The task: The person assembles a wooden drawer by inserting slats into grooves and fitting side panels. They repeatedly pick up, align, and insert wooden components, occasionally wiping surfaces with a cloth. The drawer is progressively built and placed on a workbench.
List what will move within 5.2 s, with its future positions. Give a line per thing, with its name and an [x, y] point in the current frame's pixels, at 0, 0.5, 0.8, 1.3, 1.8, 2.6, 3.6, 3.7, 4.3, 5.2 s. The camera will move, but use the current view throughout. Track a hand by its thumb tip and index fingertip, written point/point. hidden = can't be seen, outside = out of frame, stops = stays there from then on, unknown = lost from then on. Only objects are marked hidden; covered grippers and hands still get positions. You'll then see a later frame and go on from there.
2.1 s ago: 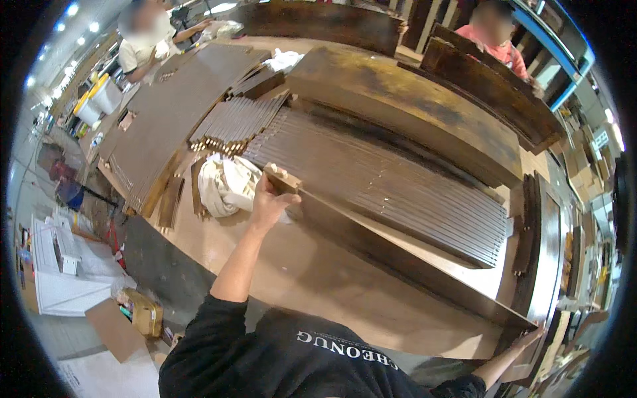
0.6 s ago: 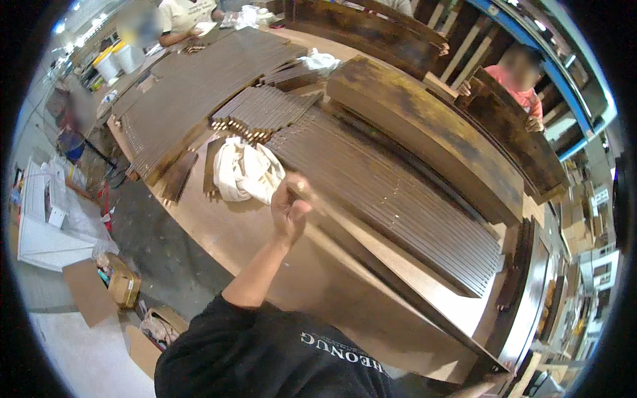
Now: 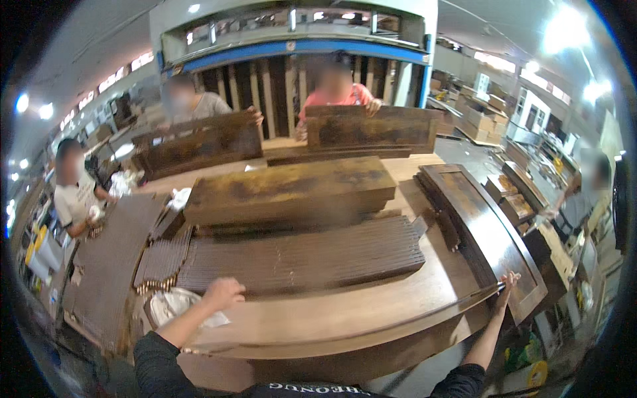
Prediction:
dark wooden framed panel: [368, 348] [362, 352] [368, 346] [351, 323] [350, 316] [356, 312] [356, 316] [356, 317] [367, 315] [373, 329]
long dark wooden rail: [314, 289] [316, 298] [322, 293] [373, 265] [371, 274] [359, 283] [366, 278] [366, 279] [374, 291] [368, 304]
left hand: [244, 297]/[241, 291] [256, 320]/[258, 296] [255, 304]/[260, 280] [244, 299]/[255, 263] [252, 300]/[265, 266] [250, 301]/[260, 269] [248, 297]/[257, 264] [250, 296]/[258, 262] [270, 317]/[266, 275] [272, 318]/[283, 292]
right hand: [508, 280]/[510, 272] [512, 275]/[516, 270] [517, 269]/[524, 265] [481, 271]/[498, 269] [479, 267]/[495, 264] [482, 265]/[498, 262] [478, 263]/[493, 263] [478, 262]/[493, 263] [488, 270]/[495, 264] [506, 213]/[504, 215]

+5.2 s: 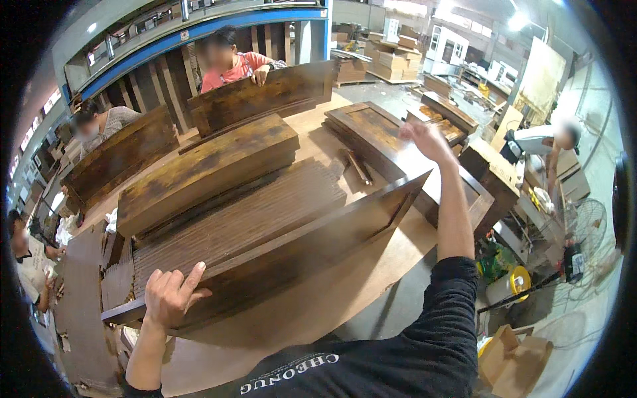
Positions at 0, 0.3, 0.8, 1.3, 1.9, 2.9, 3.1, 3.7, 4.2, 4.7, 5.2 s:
dark wooden framed panel: [299, 274] [272, 278] [222, 300] [203, 310] [197, 311] [211, 293] [207, 296] [198, 311] [209, 305] [230, 293] [235, 290]
long dark wooden rail: [284, 251] [254, 262] [201, 278] [169, 280] [175, 282] [188, 271] [183, 274] [172, 287] [188, 286] [215, 269] [216, 264]
left hand: [205, 295]/[200, 264] [195, 297]/[183, 269] [150, 310]/[128, 308] [153, 307]/[138, 307] [150, 310]/[132, 301] [117, 258]/[106, 246] [107, 305]/[92, 286] [157, 315]/[146, 311] [113, 322]/[101, 314] [146, 280]/[136, 271] [197, 289]/[173, 277]
right hand: [403, 130]/[403, 132] [388, 149]/[389, 148] [242, 266]/[243, 242] [232, 269]/[233, 247] [227, 277]/[228, 254] [228, 271]/[229, 248] [216, 277]/[217, 254] [187, 297]/[182, 273] [187, 304]/[174, 280] [299, 246]/[283, 226] [318, 233]/[303, 206]

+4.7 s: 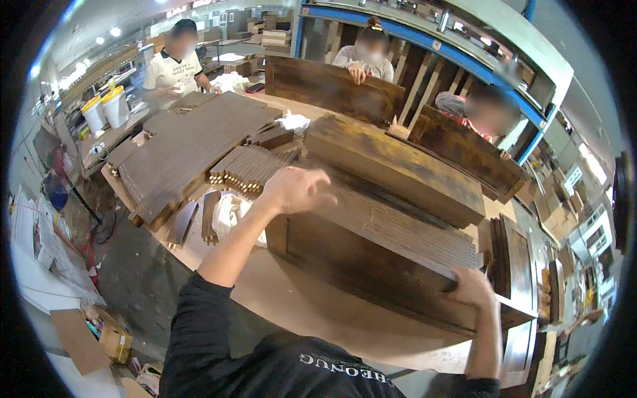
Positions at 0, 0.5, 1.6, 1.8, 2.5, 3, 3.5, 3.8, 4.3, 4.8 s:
dark wooden framed panel: [363, 274] [375, 278] [348, 247] [352, 242] [346, 241] [344, 241] [329, 248] [321, 299] [340, 325] [361, 336]
long dark wooden rail: [373, 249] [384, 249] [375, 216] [373, 204] [367, 205] [365, 207] [347, 229] [305, 332] [329, 359] [338, 363]
white wiping cloth: [231, 214] [231, 214] [228, 215] [256, 222] [262, 235] [262, 233] [258, 232] [219, 208] [265, 223] [265, 218]
left hand: [337, 205]/[324, 186] [356, 250]/[347, 223] [215, 209]/[212, 203] [273, 242]/[268, 231] [271, 241]/[265, 236] [266, 236]/[264, 231] [259, 235]/[258, 232] [206, 199]/[210, 196] [272, 221]/[272, 208] [325, 264]/[337, 244]
right hand: [445, 295]/[448, 273] [454, 298]/[464, 273] [399, 259]/[411, 235] [386, 238]/[397, 217] [378, 236]/[395, 213] [372, 237]/[394, 216] [371, 257]/[387, 246] [338, 350]/[331, 327] [303, 358]/[312, 339] [353, 370]/[351, 370]

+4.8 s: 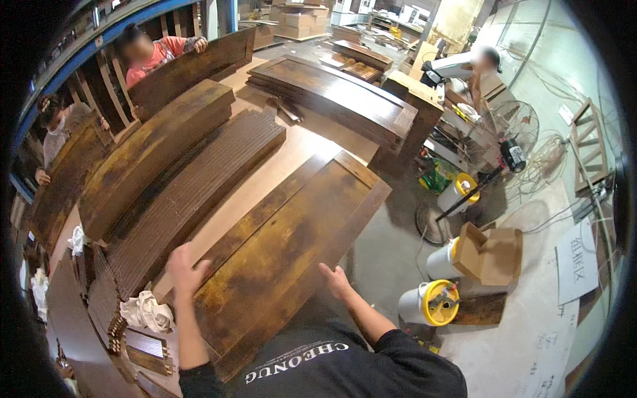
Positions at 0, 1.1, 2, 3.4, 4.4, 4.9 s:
dark wooden framed panel: [284, 249] [265, 203] [205, 240] [202, 216] [292, 281] [363, 149]
long dark wooden rail: [309, 276] [242, 190] [185, 221] [184, 182] [320, 323] [349, 189]
white wiping cloth: [147, 312] hidden hidden [153, 299] [140, 302] [140, 302]
left hand: [200, 266]/[183, 248] [256, 202]/[240, 180] [163, 349]/[157, 351] [168, 315]/[161, 317] [237, 372]/[230, 360] [302, 136]/[303, 133]
right hand: [318, 264]/[320, 265] [345, 166]/[344, 157] [268, 177]/[247, 141] [205, 206]/[187, 180] [374, 189]/[378, 192] [466, 192]/[463, 185]

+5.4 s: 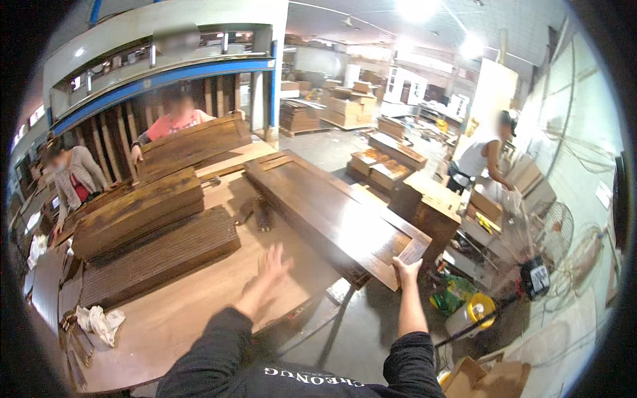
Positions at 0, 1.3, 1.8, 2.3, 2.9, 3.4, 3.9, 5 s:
dark wooden framed panel: [333, 209] [243, 191] stops
long dark wooden rail: [314, 227] [235, 199] stops
white wiping cloth: [99, 322] [93, 331] [80, 332] stops
left hand: [277, 257]/[264, 244] [122, 336]/[116, 327] [96, 345]/[89, 337] [139, 346]/[126, 338] [174, 287]/[174, 282] [138, 311]/[127, 301] unknown
right hand: [390, 254]/[415, 254] [302, 280]/[310, 272] [229, 324]/[232, 310] [226, 263]/[238, 247] [245, 239]/[250, 229] [245, 234]/[252, 230] [204, 286]/[210, 283] [150, 335]/[149, 328]

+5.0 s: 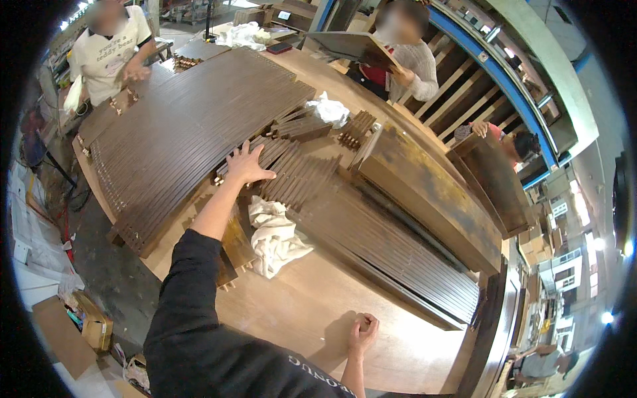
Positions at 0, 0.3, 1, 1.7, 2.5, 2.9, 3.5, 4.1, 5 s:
bunch of short doweled slats: [254, 161] [262, 162] [265, 162] [265, 159] [275, 169] [390, 340] [458, 366] [475, 363] [471, 347]
left hand: [270, 178]/[260, 146] [268, 174]/[260, 145] [264, 176]/[259, 139] [270, 179]/[266, 140] [263, 177]/[269, 140] [355, 342]/[387, 311] [429, 358]/[432, 343] [418, 366]/[423, 354] [284, 199]/[290, 166]
right hand: [360, 323]/[365, 316] [360, 324]/[365, 317] [357, 324]/[364, 317] [357, 324]/[363, 318] [349, 316]/[358, 311] [386, 355]/[397, 359] [439, 363]/[447, 361] [439, 365]/[458, 375] [374, 345]/[395, 337]

